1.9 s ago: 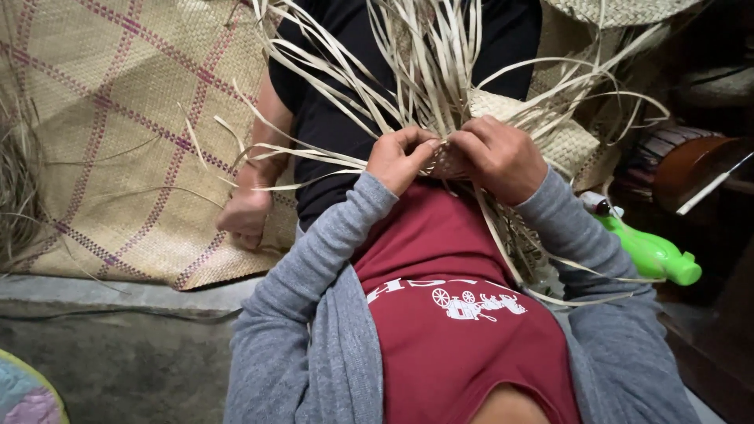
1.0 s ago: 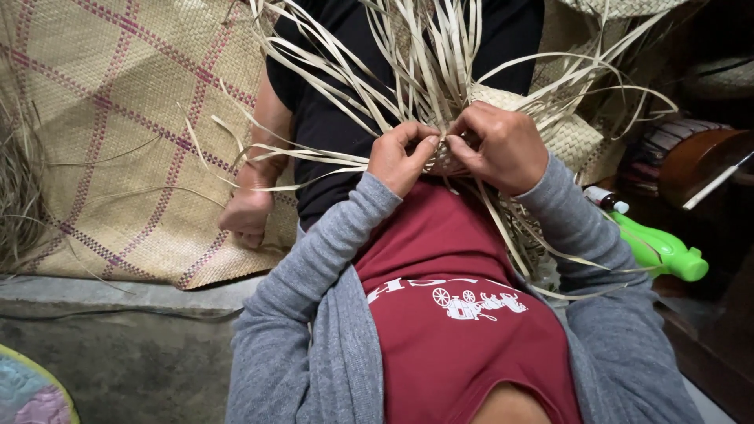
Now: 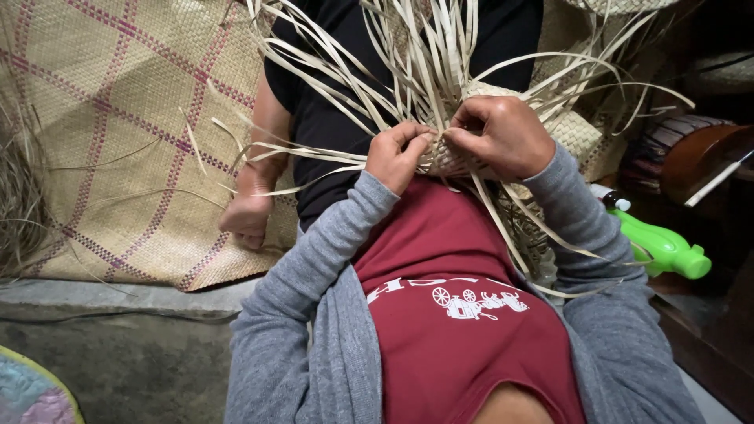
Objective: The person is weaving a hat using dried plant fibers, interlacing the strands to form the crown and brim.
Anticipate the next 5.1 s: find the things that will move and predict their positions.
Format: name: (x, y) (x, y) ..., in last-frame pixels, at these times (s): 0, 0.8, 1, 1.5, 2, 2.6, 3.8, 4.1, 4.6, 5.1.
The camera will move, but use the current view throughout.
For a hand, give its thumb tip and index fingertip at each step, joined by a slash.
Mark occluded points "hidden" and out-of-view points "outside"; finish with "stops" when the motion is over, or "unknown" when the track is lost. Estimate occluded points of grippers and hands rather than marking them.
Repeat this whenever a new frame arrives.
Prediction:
partly woven straw hat with loose strands: (465, 127) (467, 127) (464, 126) (462, 130) (461, 129) (469, 127) (481, 126) (488, 127) (481, 130) (479, 127)
left hand: (430, 139)/(435, 135) (432, 140)/(432, 136) (432, 139)/(433, 135) (429, 141)/(434, 134) (432, 142)/(437, 133) (435, 139)/(435, 127) (439, 142)/(441, 140) (445, 143)/(440, 151) (448, 145)/(450, 134) (446, 141)/(445, 128)
right hand: (453, 134)/(460, 131) (475, 127)/(482, 119) (449, 138)/(447, 129) (440, 125)/(448, 123) (444, 134)/(450, 131) (438, 118)/(447, 110) (465, 143)/(466, 139) (470, 166)/(467, 152) (472, 120)/(478, 116) (479, 141)/(491, 143)

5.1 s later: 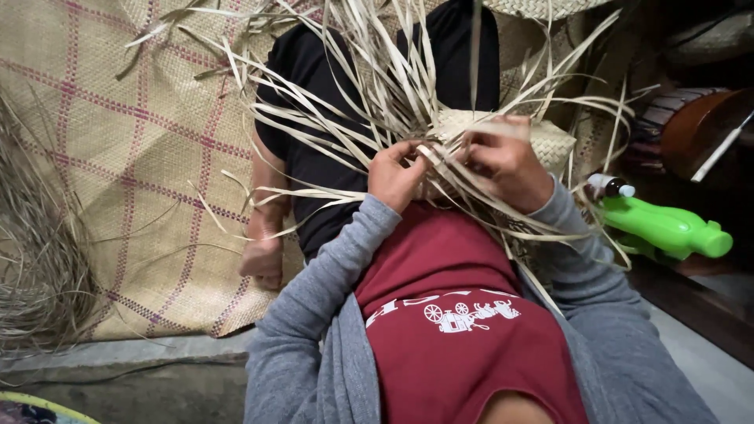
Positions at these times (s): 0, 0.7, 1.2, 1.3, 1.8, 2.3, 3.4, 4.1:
partly woven straw hat with loose strands: (455, 141) (453, 145) (454, 139) (453, 138) (453, 147) (432, 140) (444, 133) (452, 133)
left hand: (428, 158)/(426, 147) (427, 149)/(417, 156) (431, 141)/(416, 148) (432, 144)/(415, 150) (331, 32)/(330, 41) (388, 140)/(394, 138) (420, 147)/(419, 141) (417, 134)/(417, 128)
right hand: (454, 154)/(466, 155) (626, 171)/(607, 175) (443, 211)/(437, 183) (427, 199)/(428, 177) (434, 192)/(431, 181) (447, 163)/(433, 154) (440, 150)/(433, 147) (453, 128)/(448, 126)

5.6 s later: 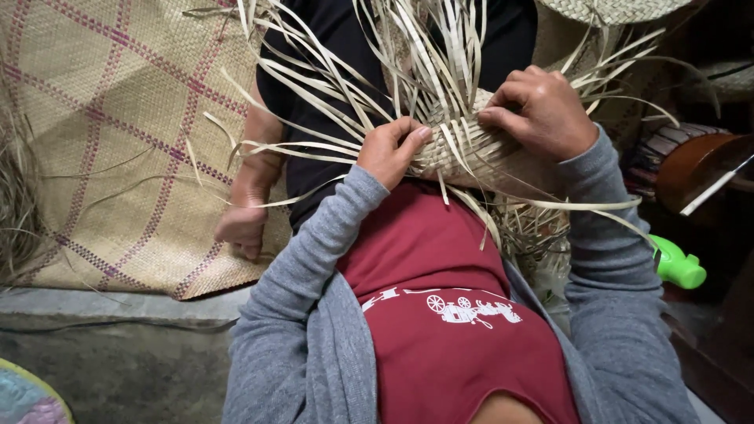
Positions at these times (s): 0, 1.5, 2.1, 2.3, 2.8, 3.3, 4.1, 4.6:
left hand: (425, 134)/(425, 140) (425, 158)/(427, 154) (422, 158)/(421, 153) (424, 158)/(420, 155) (427, 162)/(429, 159) stops
right hand: (482, 115)/(498, 115) (478, 132)/(490, 128) (476, 134)/(488, 130) stops

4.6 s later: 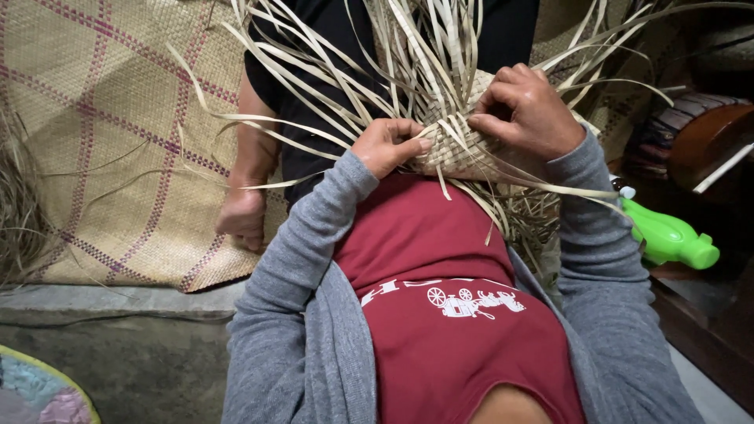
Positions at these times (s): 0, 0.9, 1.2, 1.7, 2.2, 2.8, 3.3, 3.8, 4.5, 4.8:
left hand: (425, 148)/(429, 145) (424, 144)/(421, 146) (424, 143)/(427, 143) (427, 144)/(427, 144) (420, 132)/(427, 137) (425, 142)/(426, 143) (425, 162)/(433, 152) stops
right hand: (473, 122)/(486, 117) (476, 122)/(489, 118) (477, 122)/(489, 117) (475, 122)/(488, 119) (477, 120)/(489, 117) (476, 119)/(488, 118) (474, 141)/(482, 128) (476, 136)/(488, 122) (469, 131)/(473, 121) (472, 129)/(477, 121)

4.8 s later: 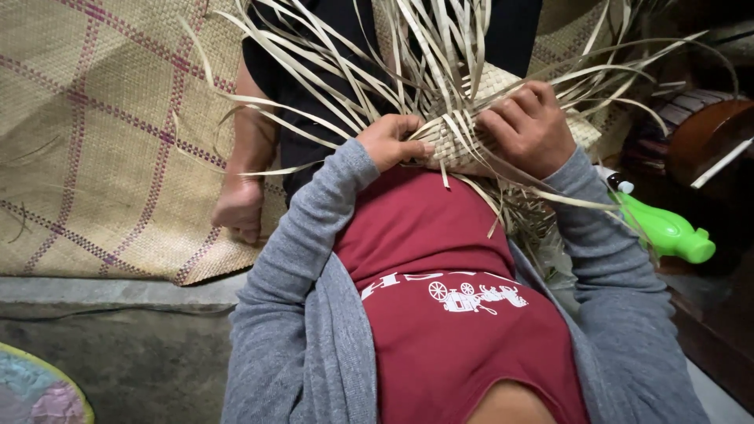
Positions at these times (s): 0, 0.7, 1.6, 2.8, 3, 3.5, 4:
left hand: (426, 154)/(430, 146) (426, 140)/(428, 142) stops

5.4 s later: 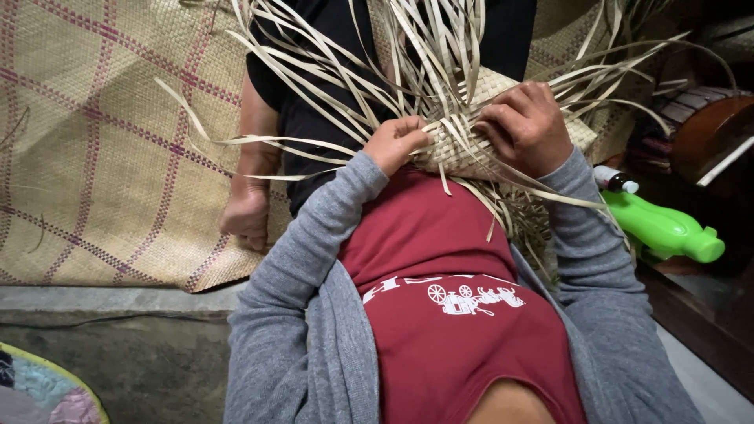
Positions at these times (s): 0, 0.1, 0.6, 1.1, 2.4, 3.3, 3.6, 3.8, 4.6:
partly woven straw hat with loose strands: (468, 125) (468, 124) (468, 125) (470, 122) (516, 92) (486, 93) (486, 79) (487, 78) (483, 83)
left hand: (429, 139)/(429, 143) (427, 143)/(429, 145) (429, 143)/(428, 144) (431, 142)/(430, 140) (490, 76)/(450, 97) (471, 114)/(456, 121) (452, 98)/(448, 110) (444, 94)/(444, 101) (202, 122)/(186, 127)
right hand: (474, 120)/(487, 117) (475, 119)/(487, 117) (474, 120)/(486, 116) (476, 119)/(488, 115) (470, 154)/(475, 155) (474, 96)/(485, 80) (471, 107)/(471, 97) (484, 112)/(466, 99) (474, 124)/(463, 111)

